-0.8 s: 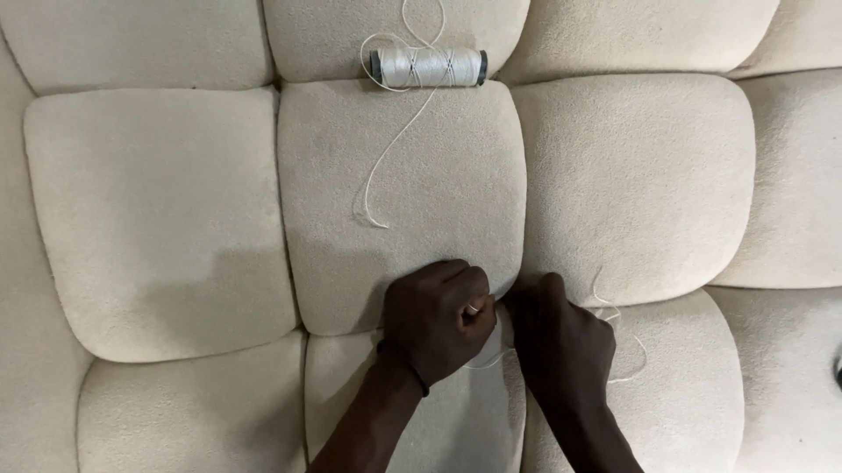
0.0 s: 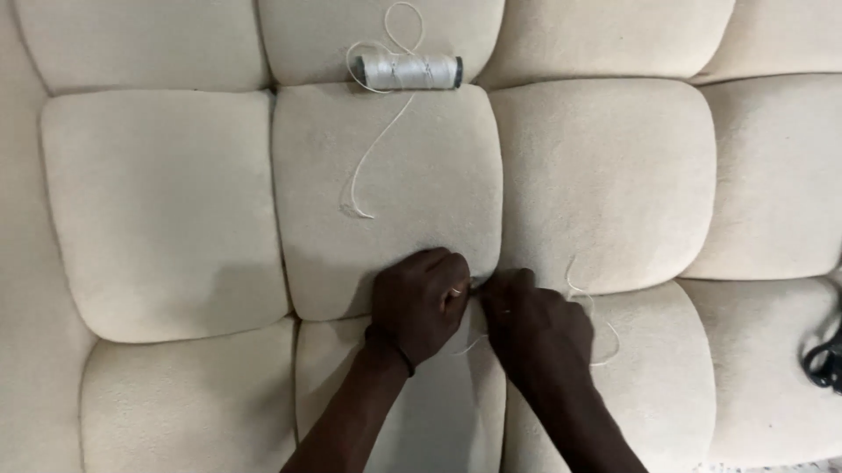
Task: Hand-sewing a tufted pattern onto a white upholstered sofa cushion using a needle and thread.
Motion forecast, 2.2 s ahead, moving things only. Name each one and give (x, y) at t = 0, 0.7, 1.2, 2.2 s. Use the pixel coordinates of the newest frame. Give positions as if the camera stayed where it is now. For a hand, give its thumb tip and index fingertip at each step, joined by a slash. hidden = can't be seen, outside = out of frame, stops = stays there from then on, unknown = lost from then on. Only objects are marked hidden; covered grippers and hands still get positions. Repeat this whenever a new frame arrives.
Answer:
left hand: (454, 275)/(449, 292) (441, 265)/(455, 270) (445, 271)/(453, 271) (441, 258)/(456, 256)
right hand: (509, 290)/(513, 306) (501, 302)/(504, 291) stops

